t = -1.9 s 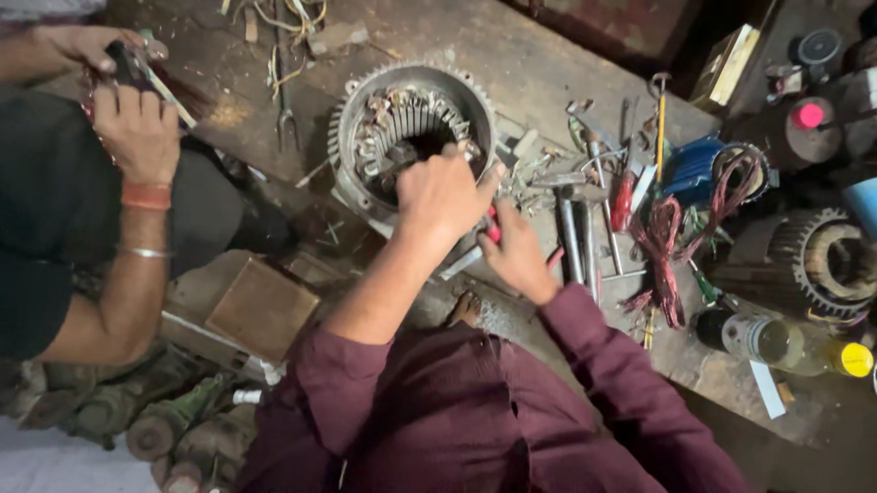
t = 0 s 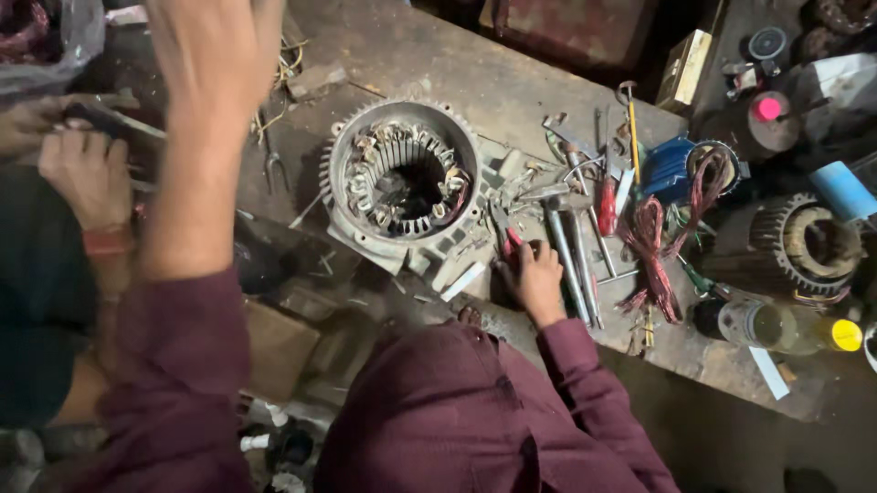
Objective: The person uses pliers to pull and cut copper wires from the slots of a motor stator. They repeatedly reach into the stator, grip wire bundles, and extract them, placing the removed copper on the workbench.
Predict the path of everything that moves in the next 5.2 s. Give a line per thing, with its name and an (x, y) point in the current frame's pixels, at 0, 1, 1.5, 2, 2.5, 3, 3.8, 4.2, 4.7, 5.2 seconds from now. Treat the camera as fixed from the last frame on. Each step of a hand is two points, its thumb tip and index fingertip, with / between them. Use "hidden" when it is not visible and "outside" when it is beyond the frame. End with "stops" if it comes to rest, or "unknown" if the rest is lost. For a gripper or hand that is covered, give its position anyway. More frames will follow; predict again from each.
grey finned motor stator: (404, 178) (404, 178) (404, 178) (404, 178) (421, 201) (423, 223) (410, 219) (399, 204) (417, 208) (417, 208)
red-handled pliers: (508, 238) (518, 271) stops
red-handled screwdriver: (606, 189) (606, 189) (592, 191) (598, 229) (419, 243) (515, 266) (547, 289) (593, 263) (603, 282) (603, 282)
copper wire bundle: hidden (457, 235) (457, 235) (457, 235) (457, 235) (457, 235) (457, 235) (454, 222) (450, 206) (446, 189)
left hand: (271, 10)/outside (451, 207)/(435, 200) (376, 165)/(368, 136) (401, 171)/(401, 143) (377, 148)/(363, 132) (384, 152)/(369, 137) (369, 153)/(358, 141) (509, 195)/(462, 192) (451, 160)/(433, 173) (427, 223)/(430, 200)
right hand: (509, 269)/(526, 252) (596, 261)/(610, 257) (596, 224)/(601, 198) (636, 256)/(622, 217) (484, 206)/(500, 203) (587, 302)/(589, 277) (566, 296)/(574, 289) (597, 279)/(615, 269) (554, 286)/(562, 270) (521, 270)/(500, 237)

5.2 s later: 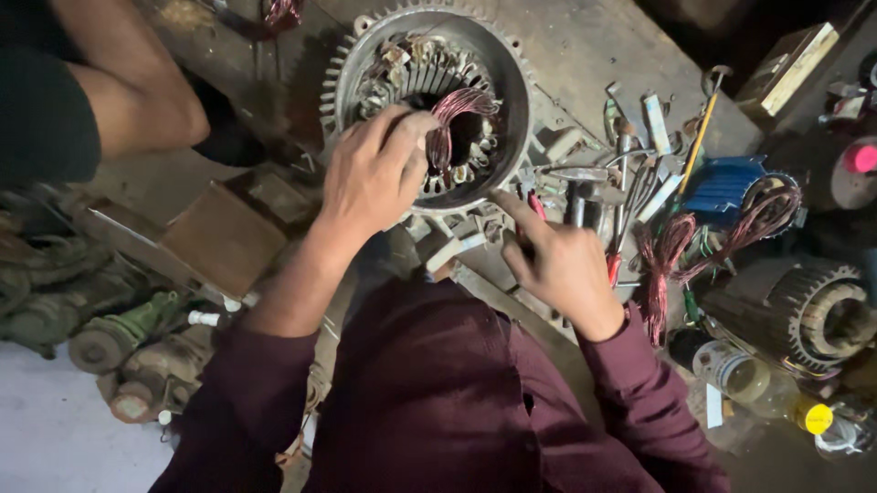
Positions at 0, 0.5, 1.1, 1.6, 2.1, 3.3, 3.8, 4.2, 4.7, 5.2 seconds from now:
red-handled pliers: (533, 205) (533, 205) (533, 205) (533, 205) (526, 196) (504, 209) (700, 181) (561, 284) (518, 280) (521, 252)
copper wire bundle: (459, 110) (456, 107) (452, 106) (449, 107) (468, 113) (475, 152) (327, 115) (202, 84) outside outside
left hand: (420, 145)/(432, 118) (418, 137)/(425, 104) (415, 139)/(419, 103) (431, 124)/(408, 104) (466, 134)/(448, 146) (467, 182)/(442, 174) (585, 162)/(643, 59) (218, 131)/(197, 115) (223, 49)/(193, 3) (425, 196)/(412, 173)
right hand: (509, 239)/(501, 193) (510, 209)/(479, 177) (517, 203)/(496, 162) (553, 216)/(555, 177) (530, 220)/(542, 216) (489, 245)/(493, 220) (643, 326)/(619, 196) (557, 307)/(543, 310) (500, 303)/(511, 282) (508, 277)/(555, 262)

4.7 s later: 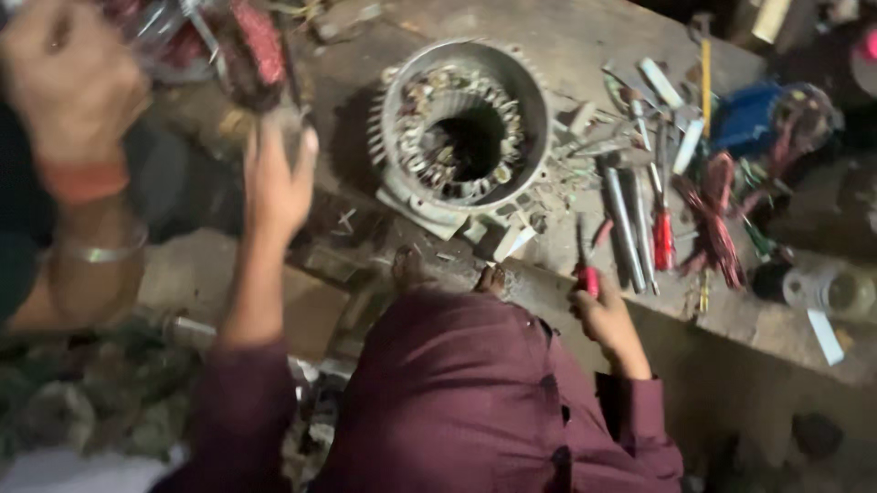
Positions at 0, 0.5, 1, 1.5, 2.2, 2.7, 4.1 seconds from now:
grey finned motor stator: (462, 133) (462, 133) (462, 133) (483, 138) (494, 137) (480, 124) (491, 73)
red-handled pliers: (585, 267) (578, 242) (641, 201) hidden hidden (667, 184) (667, 184)
copper wire bundle: (256, 48) (306, 68) stops
left hand: (313, 133)/(284, 106) (501, 202)/(483, 187) (335, 85)/(299, 57) (420, 194)/(396, 172) (432, 197)/(405, 178) (391, 136)/(389, 116) (497, 46)/(483, 14)
right hand: (579, 291)/(580, 271) (577, 266)/(614, 241) (625, 225)/(649, 218) (497, 78)/(503, 18) (514, 95)/(517, 42) (545, 93)/(557, 79) (462, 174)/(458, 131)

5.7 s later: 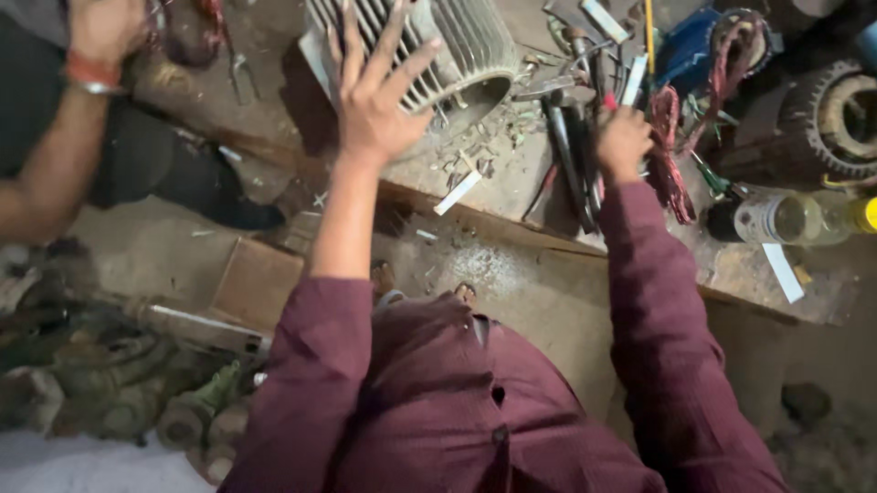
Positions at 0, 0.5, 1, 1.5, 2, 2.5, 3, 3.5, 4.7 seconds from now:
grey finned motor stator: (418, 52) (418, 50) (417, 48) (417, 46) (420, 53) (419, 69) (421, 70) (420, 75) (413, 84)
red-handled pliers: (607, 101) (470, 187) (479, 196) (478, 157) (479, 151) (474, 260) (461, 177) (436, 193) (479, 277)
right hand: (602, 112)/(616, 116) (469, 198)/(464, 190) (479, 216)/(474, 213) (486, 169)/(478, 162) (484, 161)/(476, 166) (475, 269)/(469, 263) (452, 189)/(446, 191) (444, 196)/(427, 194) (477, 269)/(471, 266)

